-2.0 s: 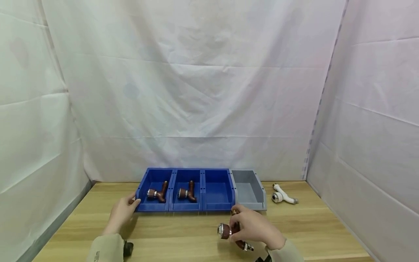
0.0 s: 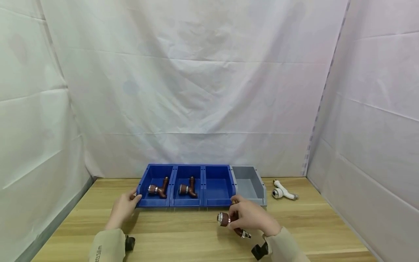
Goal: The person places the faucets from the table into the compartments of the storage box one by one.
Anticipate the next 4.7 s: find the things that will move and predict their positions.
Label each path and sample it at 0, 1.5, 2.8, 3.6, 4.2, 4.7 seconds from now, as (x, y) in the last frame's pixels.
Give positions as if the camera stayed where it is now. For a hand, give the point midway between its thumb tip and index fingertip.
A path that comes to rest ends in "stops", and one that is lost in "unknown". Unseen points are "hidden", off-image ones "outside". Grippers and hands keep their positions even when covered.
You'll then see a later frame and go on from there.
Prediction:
brown faucet: (232, 221) (228, 210) (227, 202) (226, 199) stops
right hand: (230, 226) (225, 215) (224, 207) (223, 204) stops

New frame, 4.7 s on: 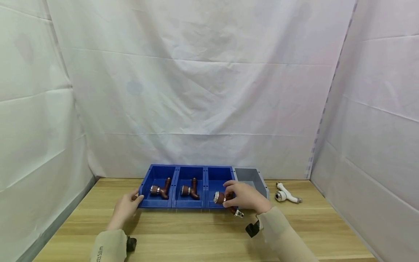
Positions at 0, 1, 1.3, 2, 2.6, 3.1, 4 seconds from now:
brown faucet: (227, 199) (227, 196) (227, 197) (226, 195) (225, 193) stops
right hand: (224, 205) (224, 202) (224, 202) (223, 200) (221, 198) (222, 197) (220, 194)

